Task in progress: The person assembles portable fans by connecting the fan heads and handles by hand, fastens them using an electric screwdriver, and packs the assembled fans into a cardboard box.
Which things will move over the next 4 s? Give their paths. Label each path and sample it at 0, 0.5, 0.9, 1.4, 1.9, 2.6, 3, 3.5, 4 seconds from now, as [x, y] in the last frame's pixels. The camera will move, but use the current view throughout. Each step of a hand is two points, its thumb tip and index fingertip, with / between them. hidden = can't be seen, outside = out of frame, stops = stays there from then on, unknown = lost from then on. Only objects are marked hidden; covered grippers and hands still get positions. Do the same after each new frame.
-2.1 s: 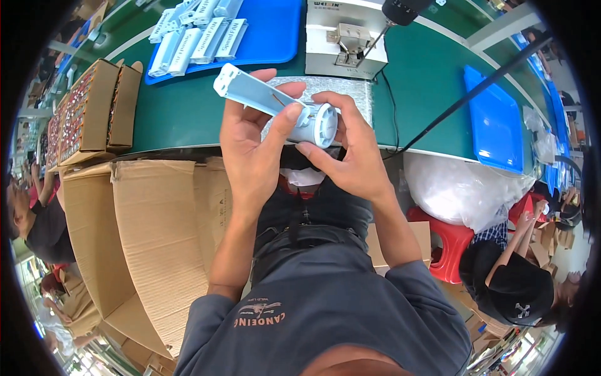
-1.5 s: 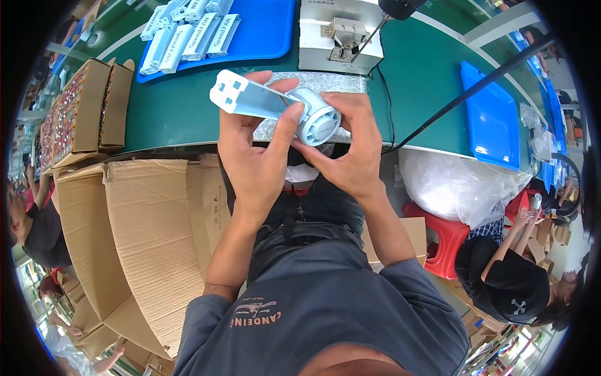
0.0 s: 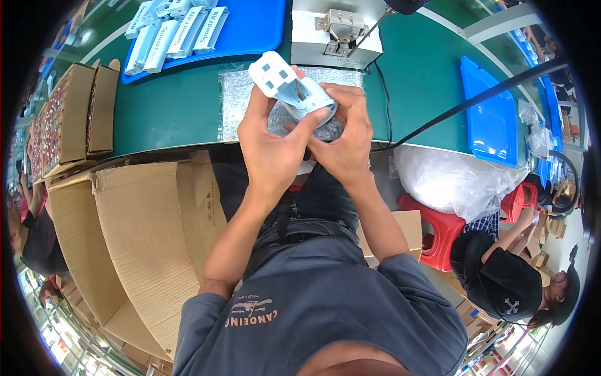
light blue portable fan: [295, 92] [324, 90] [335, 83] [335, 92] [339, 101] [306, 111] [316, 93] [301, 78] [282, 67]
black electric screwdriver: [406, 5] [406, 5] [406, 5] [406, 5] [406, 5] [406, 5] [406, 5] [406, 5] [469, 21]
left hand: [325, 113]/[298, 75] [327, 117]/[306, 74] [336, 113]/[326, 71] [330, 114]/[313, 75] [322, 122]/[321, 81] [311, 137]/[312, 98] [321, 133]/[317, 83] [310, 112]/[294, 73] [294, 99]/[276, 65]
right hand: [294, 125]/[329, 92] [347, 126]/[340, 97] [350, 107]/[339, 87] [350, 98]/[358, 84] [336, 105]/[340, 87] [335, 117]/[338, 115] [344, 102]/[351, 95] [441, 11]/[472, 0] unknown

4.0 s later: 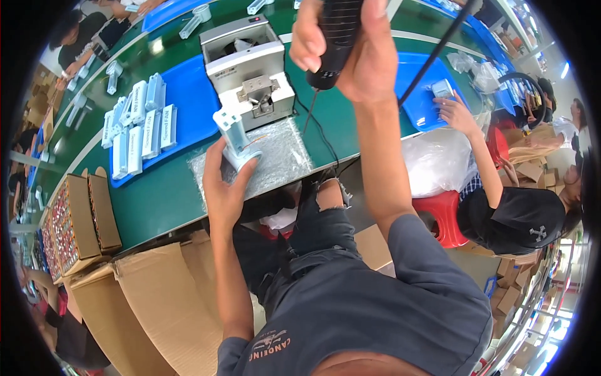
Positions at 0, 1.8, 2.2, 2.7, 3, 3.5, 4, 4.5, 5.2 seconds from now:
black electric screwdriver: [336, 38] [247, 83] [232, 92] [223, 93] [275, 47] [268, 51] [264, 50] [262, 53] [236, 87]
right hand: outside outside outside outside outside outside outside outside [229, 2]/outside

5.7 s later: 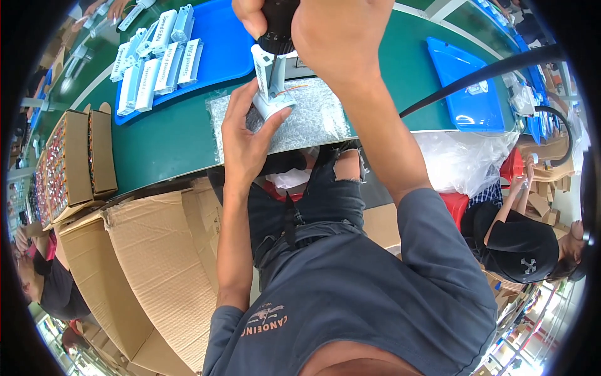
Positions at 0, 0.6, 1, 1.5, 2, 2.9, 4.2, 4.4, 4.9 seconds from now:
light blue portable fan: [269, 83] [270, 83] [268, 82] [271, 81] [273, 81] [273, 81] [266, 79] [299, 98] [303, 160]
black electric screwdriver: [280, 24] outside outside outside [365, 14] [312, 25] outside outside outside

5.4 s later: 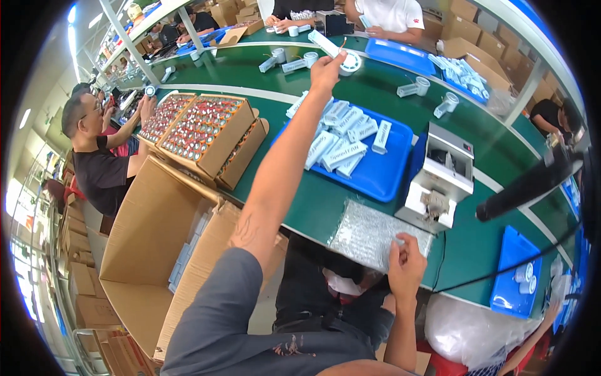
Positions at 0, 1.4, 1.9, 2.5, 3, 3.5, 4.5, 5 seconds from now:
round light blue fan head: [523, 273] [523, 273] [523, 273] [503, 323] [404, 259] [400, 253] [407, 249] [405, 250]
light blue fan handle: [381, 136] [381, 136] [384, 127] [360, 181] [369, 188] [374, 197] [384, 224] [383, 225]
left hand: [345, 53]/[339, 60] [380, 101]/[377, 102] [375, 132]/[361, 120] [367, 191]/[369, 177] [379, 189]/[382, 181] [387, 203]/[381, 188] [402, 235]/[391, 213] [402, 247]/[389, 213]
right hand: [395, 244]/[398, 239] [379, 291]/[379, 288] [520, 284]/[526, 276] [510, 336]/[520, 304] [407, 255]/[414, 238] [392, 251]/[402, 234] [384, 248]/[420, 237] [379, 248]/[415, 240]

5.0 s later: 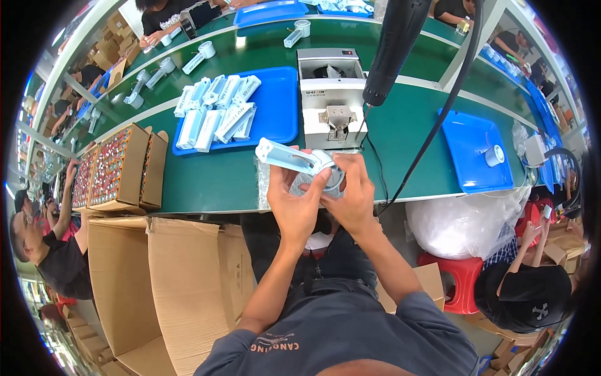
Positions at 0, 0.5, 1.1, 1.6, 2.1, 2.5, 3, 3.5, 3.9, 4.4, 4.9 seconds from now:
round light blue fan head: [326, 172] [315, 219] [461, 209] [386, 36] [409, 27] stops
light blue fan handle: [286, 158] [345, 201] [473, 163] [396, 43] [407, 34] stops
round light blue fan head: [494, 155] [494, 155] [494, 155] [494, 155] [494, 155] [494, 155] [494, 155] [499, 174] [349, 167] [336, 191] [330, 176]
light blue fan handle: [233, 122] [233, 122] [233, 122] [233, 122] [233, 122] [233, 122] [233, 122] [236, 116] [257, 141] [256, 135] [263, 148]
left hand: [327, 172]/[297, 147] [326, 237]/[334, 200] [298, 201]/[294, 189] [249, 194]/[247, 193] [254, 208]/[252, 206] [257, 192]/[255, 193] [244, 173]/[243, 172] [233, 118]/[224, 110] [260, 124]/[272, 132] [254, 133]/[269, 127] [269, 139]/[273, 136]
right hand: [308, 185]/[336, 159] [358, 213]/[357, 181] [485, 144]/[475, 163] [420, 52]/[414, 57] [429, 40]/[425, 41] [425, 44]/[424, 51] [502, 141]/[508, 125] [513, 183]/[494, 146] [339, 190]/[357, 141] [331, 214]/[342, 164] [321, 195]/[338, 154]

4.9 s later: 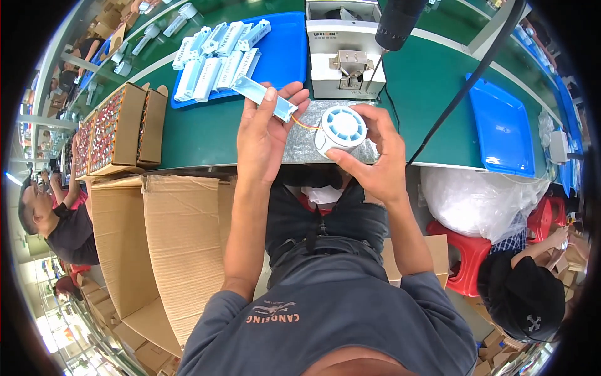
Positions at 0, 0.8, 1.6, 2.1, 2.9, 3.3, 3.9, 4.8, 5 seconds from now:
round light blue fan head: [340, 132] [350, 134] [344, 135] [319, 133] [310, 164] [318, 197] [416, 215] [468, 10] [477, 14]
light blue fan handle: [264, 98] [284, 113] [292, 119] [319, 94] [291, 120] [355, 169] [453, 193] [472, 21] [477, 23]
left hand: [270, 88]/[276, 86] [322, 110]/[289, 92] [355, 139]/[330, 109] [340, 134]/[325, 100] [326, 160]/[313, 128] [330, 209]/[331, 173] [344, 184]/[349, 161] [271, 158]/[266, 155] [267, 161]/[268, 152]
right hand: [328, 152]/[350, 108] [319, 151]/[370, 120] [318, 155]/[363, 133] [355, 154]/[334, 121] [334, 156]/[333, 160] [372, 201]/[364, 165] [470, 164]/[450, 182] [472, 16]/[469, 18] [478, 17]/[476, 19]

